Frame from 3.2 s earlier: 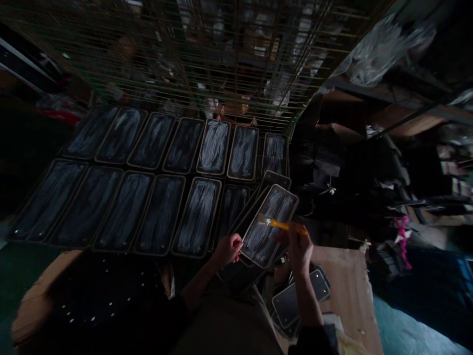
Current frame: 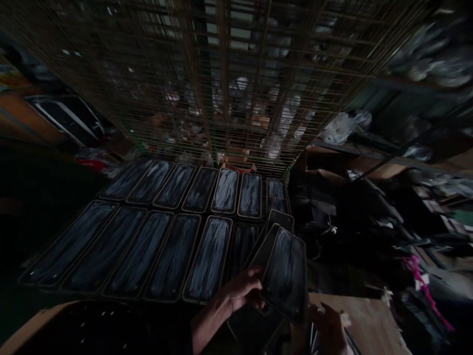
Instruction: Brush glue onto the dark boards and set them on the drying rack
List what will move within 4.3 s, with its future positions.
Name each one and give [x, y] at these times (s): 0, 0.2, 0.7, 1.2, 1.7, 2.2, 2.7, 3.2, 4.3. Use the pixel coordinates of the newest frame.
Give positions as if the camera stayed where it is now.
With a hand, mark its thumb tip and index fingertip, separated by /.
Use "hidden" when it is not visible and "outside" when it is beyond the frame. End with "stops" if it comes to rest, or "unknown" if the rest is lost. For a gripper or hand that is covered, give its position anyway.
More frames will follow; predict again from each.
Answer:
yellow-handled glue brush: hidden [344, 308] [313, 210] [302, 213] [309, 222] [311, 226] [319, 229] [322, 323] outside
dark rectangular board: [286, 272] [296, 276] [273, 214] [275, 196] [287, 189] [277, 198] stops
dark rectangular board: hidden hidden [271, 270] [271, 270] [271, 270] [271, 270] [270, 280] [271, 279] outside
stack of dark boards: [262, 291] [262, 291] [262, 291] [262, 291] [262, 291] [262, 291] [260, 294] [265, 288] outside
left hand: [264, 287]/[271, 276] [274, 281]/[284, 264] [266, 222]/[267, 209] [274, 199]/[274, 190] [285, 199]/[283, 192] [275, 213]/[273, 208] [264, 251]/[260, 245] [272, 263]/[264, 250] outside

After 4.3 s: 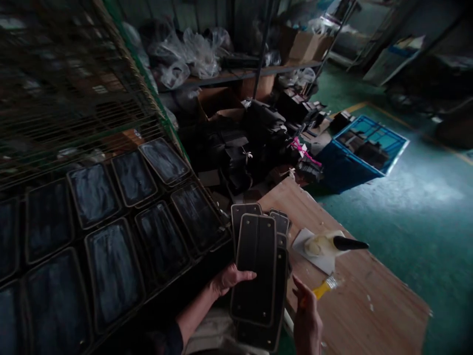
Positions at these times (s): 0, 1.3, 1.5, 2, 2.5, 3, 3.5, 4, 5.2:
yellow-handled glue brush: [323, 289] [323, 252] [324, 255] [332, 255] [321, 266] [326, 269] [322, 263] [318, 257] [283, 237]
dark rectangular board: [255, 268] [269, 235] [269, 235] [275, 236] [272, 237] stops
stack of dark boards: [259, 276] [273, 241] stops
left hand: [256, 275]/[261, 258] [263, 244]/[259, 244] [264, 244]/[261, 244] [272, 243]/[267, 245] [263, 254]/[260, 252] [268, 251]/[266, 251] [264, 255]/[261, 256] [264, 255]/[261, 257] [261, 256]/[257, 256]
right hand: [297, 295]/[295, 280] [324, 252]/[322, 251] [324, 256]/[322, 255] [335, 258]/[332, 256] [330, 276]/[331, 278] [332, 273]/[333, 278] unknown

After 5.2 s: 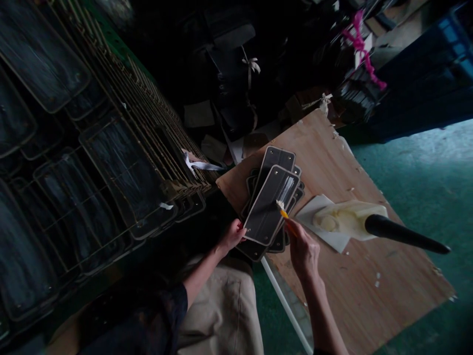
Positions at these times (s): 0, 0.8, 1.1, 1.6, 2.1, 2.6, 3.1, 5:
yellow-handled glue brush: [285, 214] [293, 183] [269, 219] [278, 198] [267, 204] [289, 212] [294, 185] [318, 246]
dark rectangular board: [271, 205] [270, 205] [272, 204] [272, 204] [272, 204] [272, 204] [272, 206] [296, 200]
left hand: [249, 229]/[244, 229] [248, 228]/[244, 227] [248, 228]/[244, 228] [246, 229]/[245, 226] [246, 228]/[245, 226] [247, 228]/[245, 225] [248, 227]/[246, 225] [276, 225]/[274, 198]
right hand: [288, 230]/[285, 222] [297, 193]/[293, 185] [273, 232]/[269, 226] [286, 205]/[282, 199] [272, 218]/[268, 212] [296, 222]/[292, 215] [296, 197]/[293, 191] [307, 267]/[295, 252]

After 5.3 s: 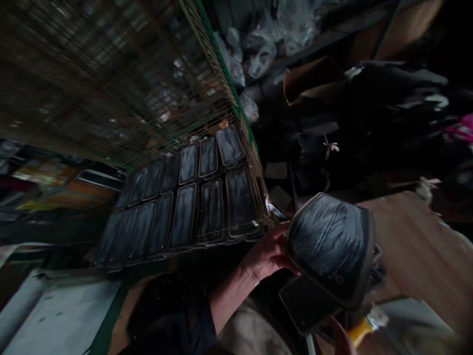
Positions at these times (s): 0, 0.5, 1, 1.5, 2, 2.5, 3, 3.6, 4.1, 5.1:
yellow-handled glue brush: [362, 329] [347, 317] [332, 304] [350, 283] [312, 319] [355, 266] [299, 303] [350, 266] [337, 275] [323, 306]
dark rectangular board: [331, 247] [205, 207] stops
dark rectangular board: [314, 299] [314, 299] [314, 299] [314, 282] [322, 275] [323, 274] [323, 273] [323, 275] stops
left hand: [283, 249]/[290, 226] [191, 235]/[191, 224] [205, 265]/[204, 261] [286, 293]/[279, 295] [291, 286]/[282, 289] [292, 285]/[284, 287] [290, 285]/[285, 287] [288, 288]/[285, 288] [289, 288]/[286, 288] [292, 290]/[287, 290]

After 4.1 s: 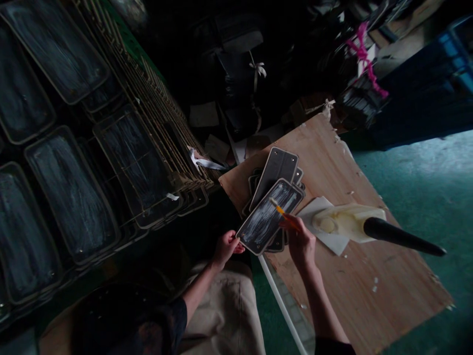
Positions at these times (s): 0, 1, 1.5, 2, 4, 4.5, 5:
yellow-handled glue brush: [281, 211] [272, 240] [261, 253] [274, 259] hidden hidden [171, 299]
dark rectangular board: [270, 216] [271, 216] [270, 217] [269, 218] [70, 175] [74, 177] [32, 187]
left hand: [242, 237]/[239, 238] [245, 239]/[240, 240] [244, 239]/[239, 241] [244, 241]/[239, 240] [94, 239]/[104, 218] [114, 236]/[104, 232] [83, 255]/[81, 254]
right hand: [287, 223]/[282, 216] [273, 257]/[269, 249] [266, 265]/[263, 256] [280, 266]/[277, 259] unknown

